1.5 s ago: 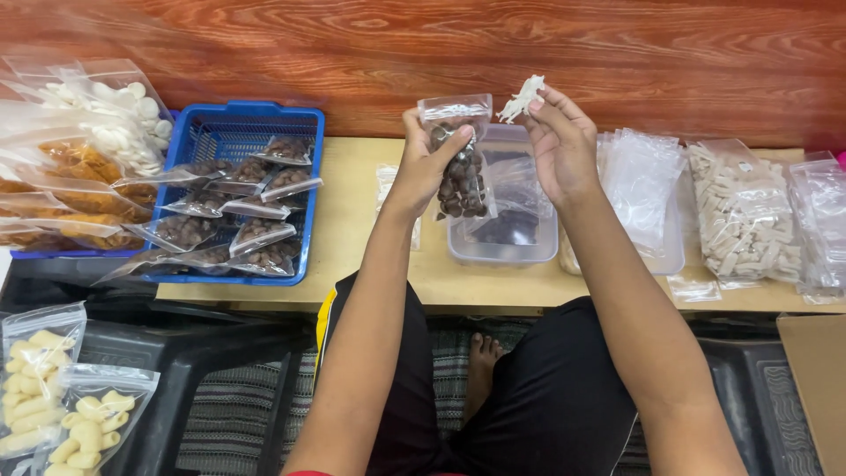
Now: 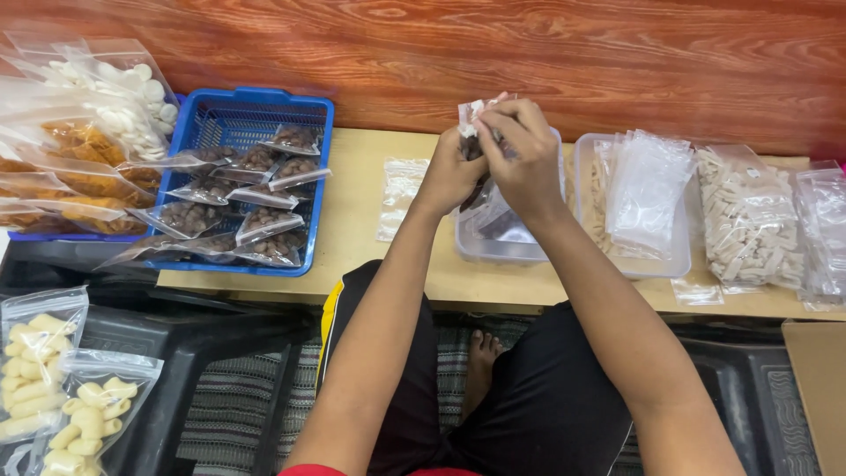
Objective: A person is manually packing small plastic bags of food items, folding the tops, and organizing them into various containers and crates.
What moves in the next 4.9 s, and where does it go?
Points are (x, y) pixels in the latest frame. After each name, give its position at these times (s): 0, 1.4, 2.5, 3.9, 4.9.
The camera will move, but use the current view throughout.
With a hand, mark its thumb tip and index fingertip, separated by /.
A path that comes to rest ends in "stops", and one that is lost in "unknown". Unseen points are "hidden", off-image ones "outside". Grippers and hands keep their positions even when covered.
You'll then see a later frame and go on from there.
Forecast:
crumpled white tissue: (484, 111) (502, 105) (490, 116) (489, 116) (476, 130)
left hand: (504, 156)/(504, 133) (507, 149)/(503, 144) (501, 162)/(503, 143) (496, 143)/(489, 84) (497, 151)/(488, 85)
right hand: (474, 123)/(477, 120) (497, 114)/(500, 105) (479, 129)/(479, 121) (488, 124)/(488, 119) (478, 134)/(479, 131)

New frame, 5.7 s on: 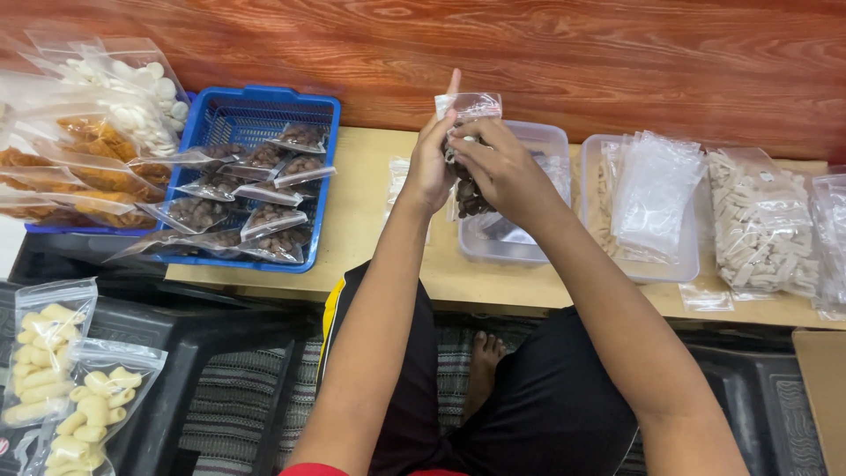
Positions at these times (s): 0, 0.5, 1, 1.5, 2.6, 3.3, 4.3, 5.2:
clear zip bag of brown chocolate balls: (468, 156) (467, 157) (458, 144) (452, 137) (436, 133) (453, 145) (455, 157) (453, 159)
crumpled white tissue: (460, 143) (461, 142) (449, 191) (449, 188) (464, 176) (478, 138) (466, 122) (473, 112)
left hand: (454, 104)/(466, 86) (452, 100)/(461, 79) (441, 92)/(448, 71) (425, 100)/(431, 67) (402, 90)/(405, 56) (425, 94)/(441, 62) (449, 109)/(477, 90) (450, 113)/(477, 102)
right hand: (459, 155)/(449, 145) (470, 156)/(457, 147) (460, 196)/(453, 195) (478, 205)/(449, 195) (470, 187)/(464, 175) (472, 148)/(471, 131) (468, 130)/(466, 122) (472, 121)/(467, 117)

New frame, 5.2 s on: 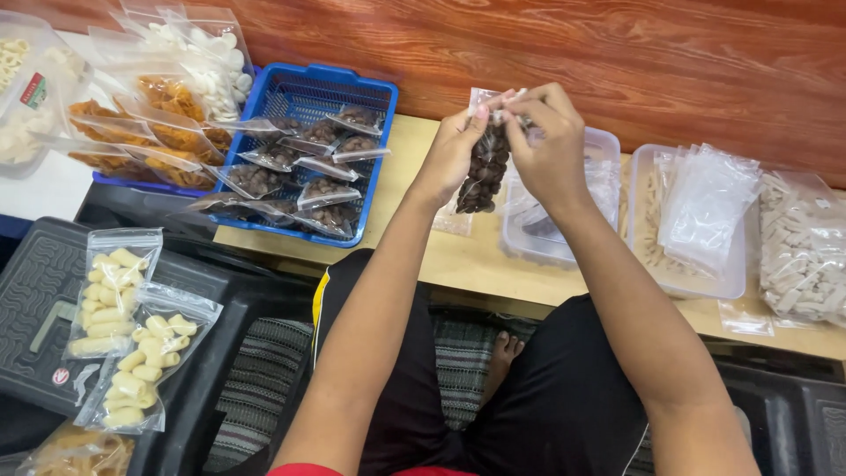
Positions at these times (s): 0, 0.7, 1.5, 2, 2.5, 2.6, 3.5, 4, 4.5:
clear zip bag of brown chocolate balls: (486, 153) (481, 154) (470, 159) (460, 162) (451, 141) (450, 140) (448, 139) (457, 134) (476, 139)
crumpled white tissue: (510, 107) (518, 105) (462, 106) (448, 141) (451, 159) (451, 163) (455, 194) (477, 180) (499, 139)
left hand: (488, 107)/(515, 98) (472, 103)/(502, 97) (435, 90)/(500, 98) (437, 93)/(483, 92) (434, 97)/(453, 75) (433, 99)/(454, 76) (423, 88)/(446, 70) (428, 87)/(450, 68) (453, 86)/(480, 68)
right hand: (508, 116)/(504, 112) (514, 115)/(510, 108) (473, 125)/(464, 108) (462, 160)/(447, 150) (441, 200)/(423, 194) (441, 176)/(429, 168) (467, 208)/(455, 207) (486, 191)/(481, 186) (504, 161)/(500, 150)

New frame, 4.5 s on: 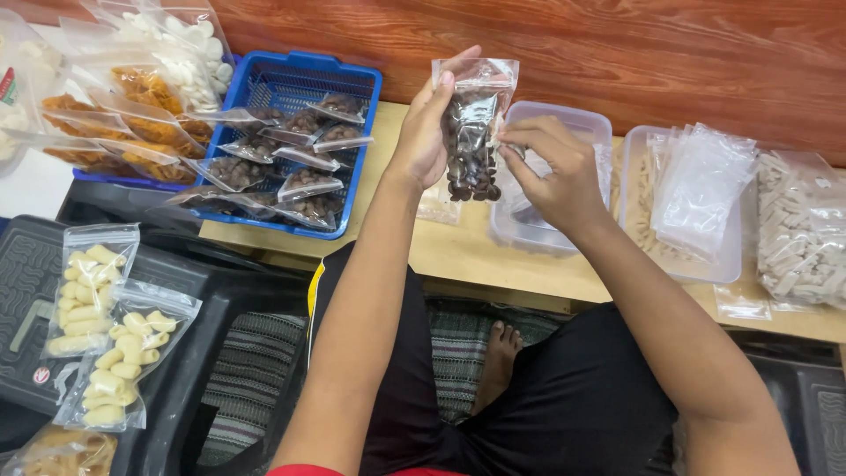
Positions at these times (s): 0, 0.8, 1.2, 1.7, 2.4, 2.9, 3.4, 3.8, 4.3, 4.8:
clear zip bag of brown chocolate balls: (473, 130) (511, 135) (518, 143) (522, 146) (518, 145) (516, 148) (516, 153) (511, 152) (500, 147) (445, 120)
crumpled white tissue: (498, 130) (522, 121) (539, 107) (555, 88) (568, 92) (542, 96) (536, 98) (532, 96) (534, 97) (492, 111)
left hand: (449, 74)/(477, 54) (500, 83)/(533, 71) (507, 91)/(536, 88) (516, 97)/(543, 99) (507, 90)/(541, 88) (510, 124)/(535, 95) (514, 139)/(531, 133) (510, 139)/(536, 115) (496, 140)/(525, 110) (448, 130)/(457, 114)
right hand: (503, 153)/(499, 140) (528, 138)/(518, 126) (535, 119)/(533, 113) (549, 105)/(553, 97) (561, 103)/(561, 95) (534, 109)/(536, 99) (531, 112)/(529, 104) (529, 110)/(528, 102) (527, 106)/(527, 87) (475, 125)/(472, 106)

